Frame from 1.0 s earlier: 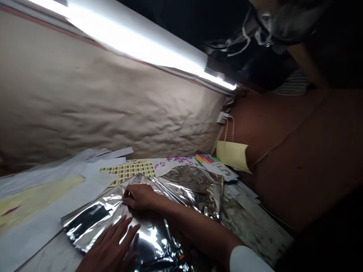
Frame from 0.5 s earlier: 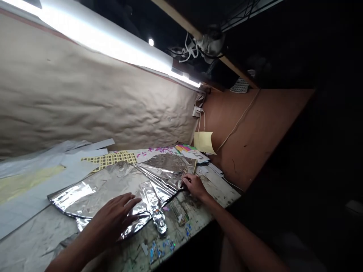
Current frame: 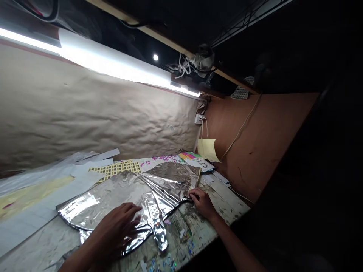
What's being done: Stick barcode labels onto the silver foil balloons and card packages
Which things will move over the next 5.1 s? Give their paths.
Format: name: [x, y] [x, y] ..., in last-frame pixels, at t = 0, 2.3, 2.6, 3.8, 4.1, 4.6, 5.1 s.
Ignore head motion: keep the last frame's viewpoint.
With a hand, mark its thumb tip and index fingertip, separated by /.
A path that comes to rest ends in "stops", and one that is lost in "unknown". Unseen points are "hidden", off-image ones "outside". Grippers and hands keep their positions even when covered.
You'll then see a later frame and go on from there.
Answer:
right hand: [192, 194]/[189, 195] [169, 190]/[165, 185] [163, 179]/[160, 170] [162, 184]/[164, 184] [161, 183]/[161, 176] [162, 182]/[160, 181] [162, 187]/[161, 188]

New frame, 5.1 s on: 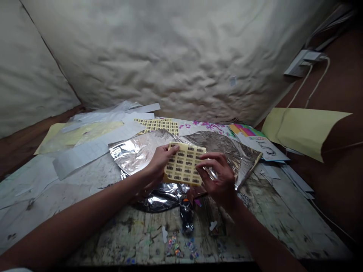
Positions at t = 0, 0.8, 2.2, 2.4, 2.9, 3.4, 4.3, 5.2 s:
yellow barcode label sheet: [185, 164] [178, 157] [141, 168] [105, 210] [125, 250] [124, 245] [142, 223] [155, 178]
silver foil balloon: [176, 162] [176, 162] [176, 162] [178, 165] [172, 161] [173, 161] [166, 128] [169, 136]
left hand: [180, 147]/[180, 152] [173, 143]/[173, 147] [140, 146]/[146, 140] [131, 164]/[148, 148] [150, 242]/[174, 190] [150, 246]/[177, 194] [149, 243]/[171, 188] [149, 155]/[149, 147]
right hand: [200, 169]/[198, 169] [184, 187]/[183, 186] [191, 199]/[187, 202] [189, 196]/[189, 198] [186, 174]/[186, 176] [191, 189]/[186, 190] [180, 107]/[181, 108] [167, 151]/[164, 147]

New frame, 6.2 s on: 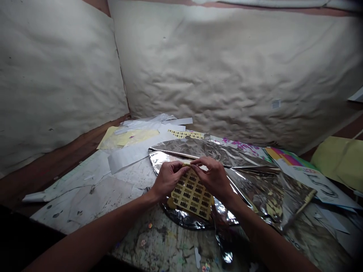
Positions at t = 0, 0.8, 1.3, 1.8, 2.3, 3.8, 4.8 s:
yellow barcode label sheet: [191, 194] [193, 195] [199, 215] [180, 191] [179, 192] [182, 244] [194, 219]
silver foil balloon: [221, 193] [221, 193] [221, 193] [221, 193] [221, 193] [208, 177] [196, 146]
left hand: [190, 167]/[192, 170] [191, 171]/[192, 172] [200, 185]/[196, 193] [185, 169]/[179, 174] [184, 173]/[179, 177] [199, 235]/[194, 237] [194, 188]/[194, 194]
right hand: [192, 166]/[191, 166] [194, 167]/[193, 169] [212, 184]/[210, 185] [228, 209]/[231, 213] [224, 210]/[225, 213] [225, 181]/[228, 185] [204, 135]/[206, 129]

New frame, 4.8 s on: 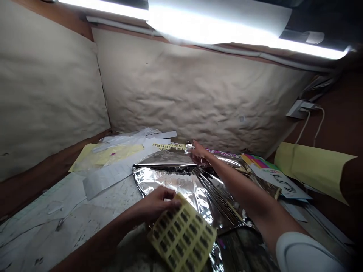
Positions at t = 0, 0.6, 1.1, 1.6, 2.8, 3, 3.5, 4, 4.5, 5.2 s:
yellow barcode label sheet: [183, 236] [178, 205] [176, 208] [174, 208] [167, 255] [166, 254] [165, 264] [166, 271] outside [170, 251]
silver foil balloon: [181, 158] [191, 163] stops
silver foil balloon: [196, 198] [196, 198] [196, 198] [196, 198] [196, 198] [196, 198] [196, 198] [209, 204] [197, 193] [189, 179]
left hand: [182, 202]/[182, 208] [179, 186]/[177, 175] [180, 186]/[181, 182] [180, 185]/[180, 182] [186, 221]/[185, 224] [187, 221]/[185, 224] [186, 230]/[185, 231] [188, 238]/[190, 238] [187, 259]/[194, 254] [182, 255]/[188, 244]
right hand: [189, 147]/[190, 141] [187, 189]/[186, 182] [186, 186]/[184, 185] [185, 186]/[182, 186] [210, 220]/[210, 221] [210, 221]/[210, 222] [220, 235]/[211, 233] [218, 229]/[217, 231] [211, 196]/[213, 200] [210, 171]/[210, 174]

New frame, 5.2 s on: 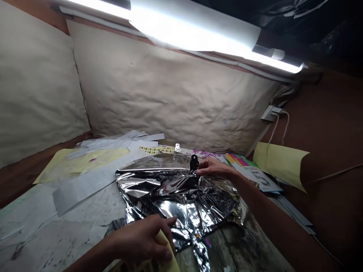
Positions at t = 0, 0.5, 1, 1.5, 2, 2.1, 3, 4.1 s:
yellow barcode label sheet: [156, 259] [153, 265] [163, 240] [163, 201] [163, 215] [165, 218] [151, 254] outside
silver foil balloon: [176, 182] [178, 182] [170, 156] [175, 161] stops
left hand: [168, 261]/[174, 249] [172, 260]/[177, 250] [162, 262]/[173, 250] [157, 177]/[157, 177] [165, 194]/[164, 184] [165, 194]/[165, 190] [168, 221]/[167, 217] [168, 239]/[171, 232]
right hand: [196, 172]/[196, 175] [221, 178]/[213, 175] [187, 147]/[189, 147] [184, 160]/[180, 160] [175, 189]/[172, 185] [176, 191]/[172, 188] [198, 222]/[194, 216] [204, 235]/[197, 234]

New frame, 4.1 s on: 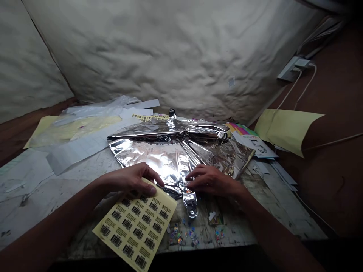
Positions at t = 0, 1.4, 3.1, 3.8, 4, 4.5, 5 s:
yellow barcode label sheet: [136, 225] [144, 238] [159, 208] [162, 180] [164, 175] [161, 179] [159, 183]
silver foil balloon: [179, 161] [171, 158] [167, 130] stops
left hand: [157, 194]/[163, 188] [163, 216]/[180, 173] [155, 234]/[178, 183] [160, 163]/[158, 146] [160, 159]/[159, 154] [160, 165]/[159, 148] [162, 163]/[163, 166]
right hand: [194, 191]/[187, 190] [194, 171]/[195, 169] [166, 125]/[166, 119] [174, 166]/[171, 156] [178, 158]/[177, 161] [179, 158]/[172, 163] [177, 161]/[175, 158]

